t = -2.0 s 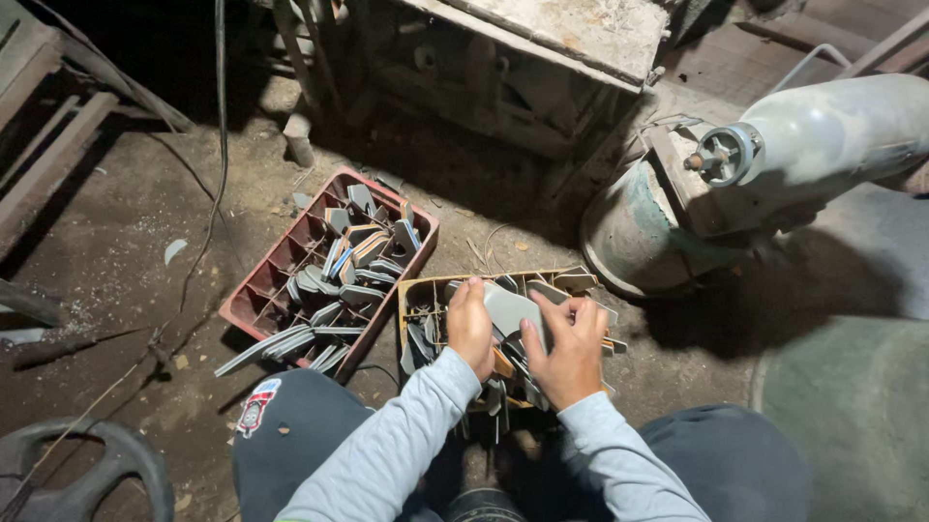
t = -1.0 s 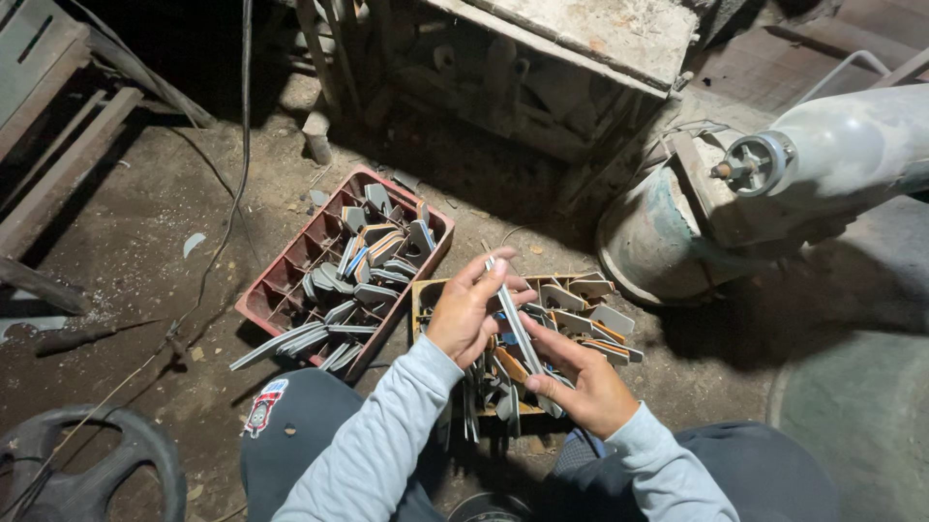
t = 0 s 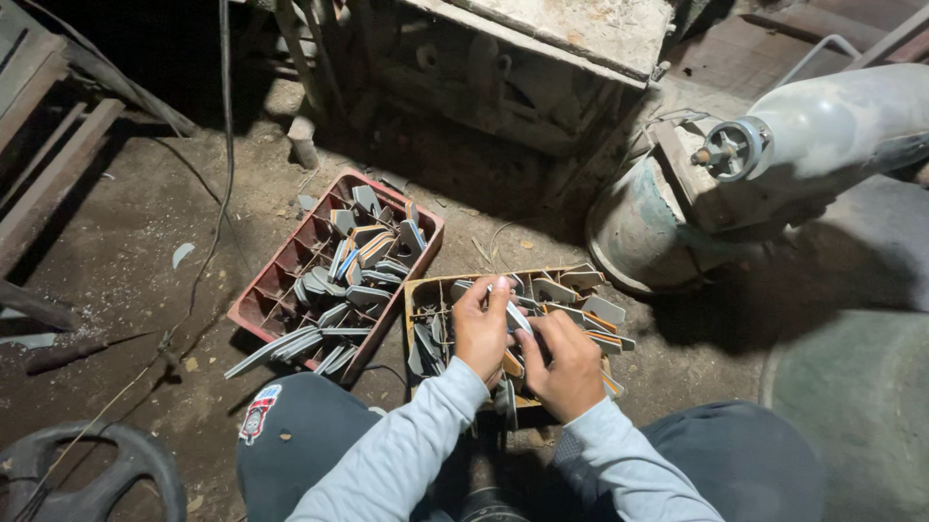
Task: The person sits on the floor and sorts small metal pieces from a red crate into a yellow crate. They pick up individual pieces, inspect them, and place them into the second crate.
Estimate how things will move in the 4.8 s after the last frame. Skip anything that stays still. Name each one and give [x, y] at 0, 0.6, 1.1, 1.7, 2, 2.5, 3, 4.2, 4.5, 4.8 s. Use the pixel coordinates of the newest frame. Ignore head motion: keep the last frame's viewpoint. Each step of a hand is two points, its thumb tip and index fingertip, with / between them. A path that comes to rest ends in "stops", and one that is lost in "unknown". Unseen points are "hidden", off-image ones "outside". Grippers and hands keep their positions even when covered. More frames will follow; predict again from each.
stack of curved gray metal plates: [515, 315] [529, 346] [509, 326] [240, 297] [276, 316] [287, 317] [301, 319] stops
stack of curved gray metal plates: hidden hidden hidden hidden hidden hidden hidden [504, 298] [528, 307] [527, 303]
left hand: [505, 278]/[518, 280] [470, 256]/[483, 313] [513, 285]/[516, 297] [228, 310]/[226, 304] [286, 321]/[279, 329] [424, 323]/[445, 318] [422, 336]/[419, 334] [495, 275]/[500, 250] [460, 267]/[473, 259] [474, 276]/[484, 278]
right hand: [521, 330]/[526, 321] [559, 318]/[537, 357] [555, 307]/[546, 334] [526, 327]/[523, 318] [516, 337]/[514, 330] [518, 348]/[520, 341] [515, 350]/[519, 340] [521, 336]/[519, 330] [591, 309]/[566, 313] [554, 310]/[552, 304]

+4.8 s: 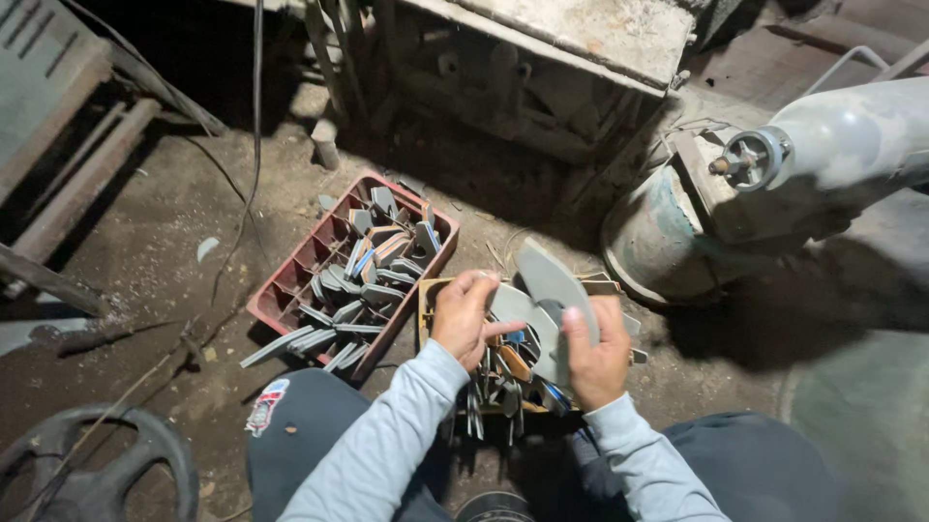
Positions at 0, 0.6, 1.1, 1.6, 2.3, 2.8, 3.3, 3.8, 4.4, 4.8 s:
stack of curved gray metal plates: [543, 307] [563, 308] [565, 317] [525, 319] [521, 324] [516, 325] [535, 327] [552, 320] [533, 353] [542, 357]
left hand: [492, 279]/[501, 281] [484, 280]/[497, 276] [486, 279]/[508, 297] [466, 269]/[502, 285] [497, 283]/[506, 268] [486, 278]/[499, 267] [524, 299]/[529, 284] [541, 302]/[539, 283] [496, 276]/[499, 331] [528, 288]/[539, 331]
right hand: [570, 315]/[568, 309] [595, 307]/[607, 306] [586, 315]/[591, 308] [536, 351]/[543, 315] [538, 362]/[525, 315] [545, 389]/[529, 327] [534, 348]/[541, 319] [556, 335]/[559, 322] [561, 327]/[539, 366] [558, 324]/[548, 357]

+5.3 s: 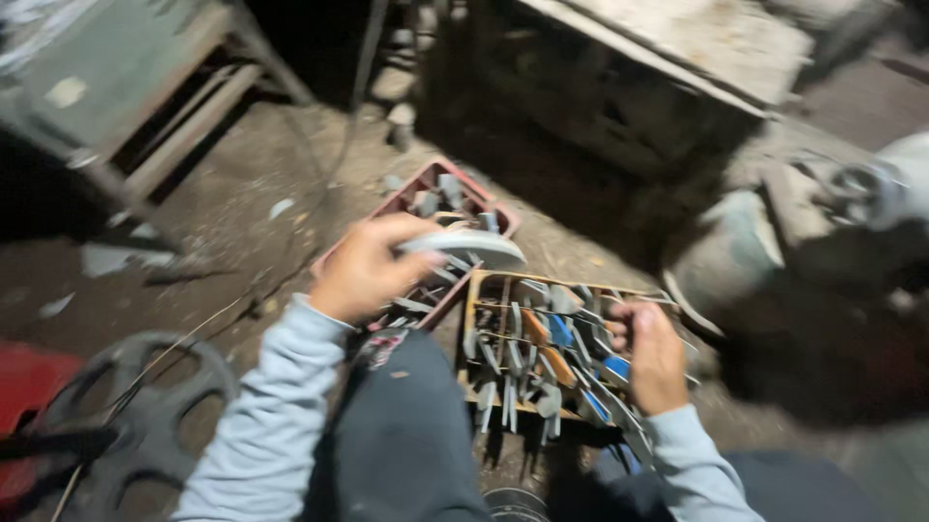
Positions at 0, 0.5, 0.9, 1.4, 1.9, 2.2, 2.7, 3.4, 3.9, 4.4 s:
stack of curved gray metal plates: [462, 246] [337, 278] hidden hidden hidden hidden hidden hidden hidden hidden
stack of curved gray metal plates: hidden hidden hidden hidden hidden hidden hidden [564, 340] [596, 318] [579, 318]
left hand: [433, 264]/[437, 242] [329, 287]/[330, 268] [350, 300]/[338, 287] [324, 266]/[321, 273] [384, 276]/[363, 269] [479, 293]/[455, 285] [492, 350]/[453, 326] [548, 318]/[547, 298] [559, 286]/[571, 288] [543, 272]/[563, 289]
right hand: [642, 311]/[614, 315] [588, 332]/[580, 338] [569, 356]/[576, 356] [562, 374]/[570, 370] [559, 375]/[569, 370] [558, 370]/[568, 366] [562, 362]/[573, 359] [584, 328]/[554, 336] [617, 324]/[611, 323] [605, 325]/[609, 331]

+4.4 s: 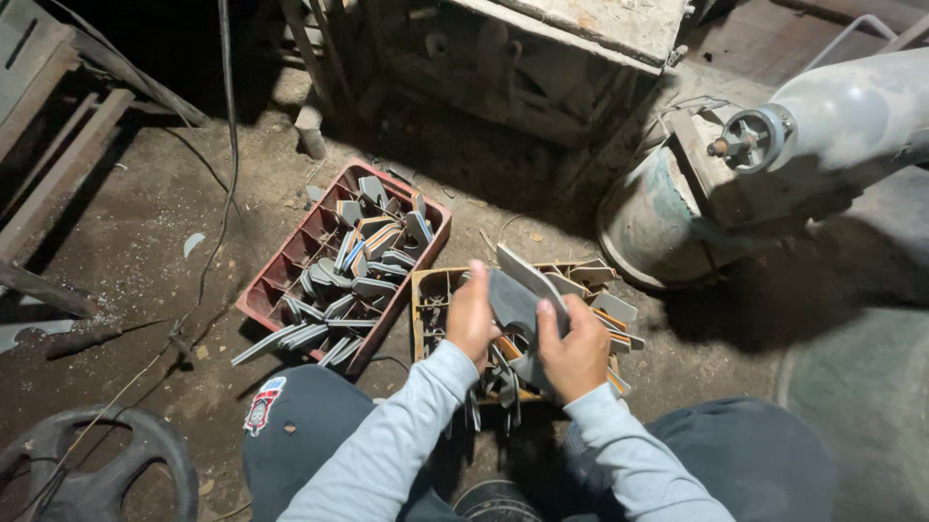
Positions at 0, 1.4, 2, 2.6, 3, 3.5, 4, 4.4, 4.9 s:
stack of curved gray metal plates: [523, 302] [503, 297] [499, 314] [501, 310] [502, 316] [503, 314] [546, 323] [528, 335] [526, 300]
left hand: [481, 261]/[505, 274] [485, 271]/[491, 253] [475, 265]/[485, 251] [482, 271]/[493, 251] [484, 275]/[491, 254] [489, 280]/[492, 259] [515, 271]/[521, 257] [487, 254]/[504, 299] [523, 282]/[524, 278]
right hand: [547, 305]/[552, 310] [519, 333]/[509, 297] [522, 387]/[511, 315] [520, 378]/[512, 314] [520, 382]/[513, 316] [514, 378]/[516, 315] [548, 315]/[542, 316] [556, 305]/[541, 338] [554, 293]/[536, 320]

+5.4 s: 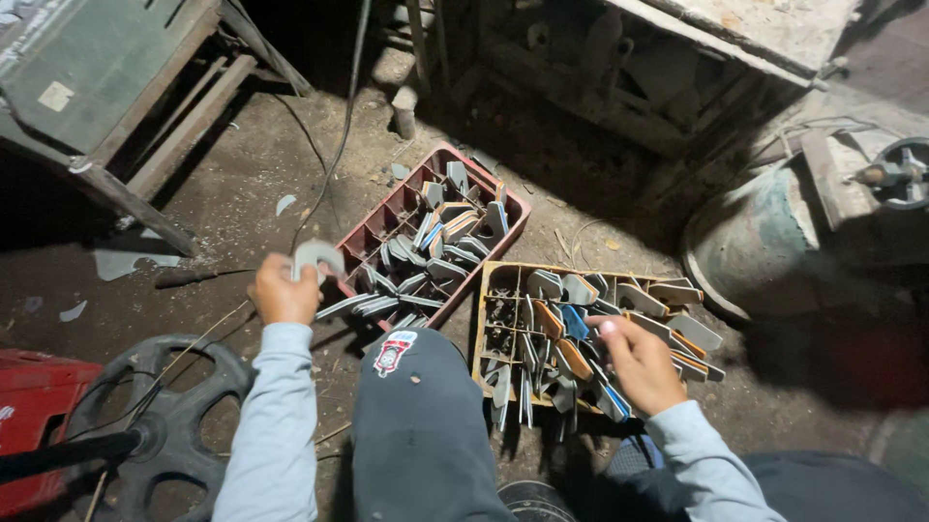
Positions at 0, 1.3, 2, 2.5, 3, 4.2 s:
stack of curved gray metal plates: hidden hidden [549, 351] [577, 293] [600, 289] [668, 274]
left hand: [309, 263]/[300, 266] [538, 336]/[538, 298] [541, 341]/[550, 331] [595, 268]/[584, 252] [569, 268]/[575, 259] [540, 330]/[528, 323]
right hand: [607, 328]/[590, 324] [555, 351]/[559, 342] [545, 354]/[551, 346] [598, 342]/[608, 312] [613, 325]/[600, 308] [666, 299]/[669, 291]

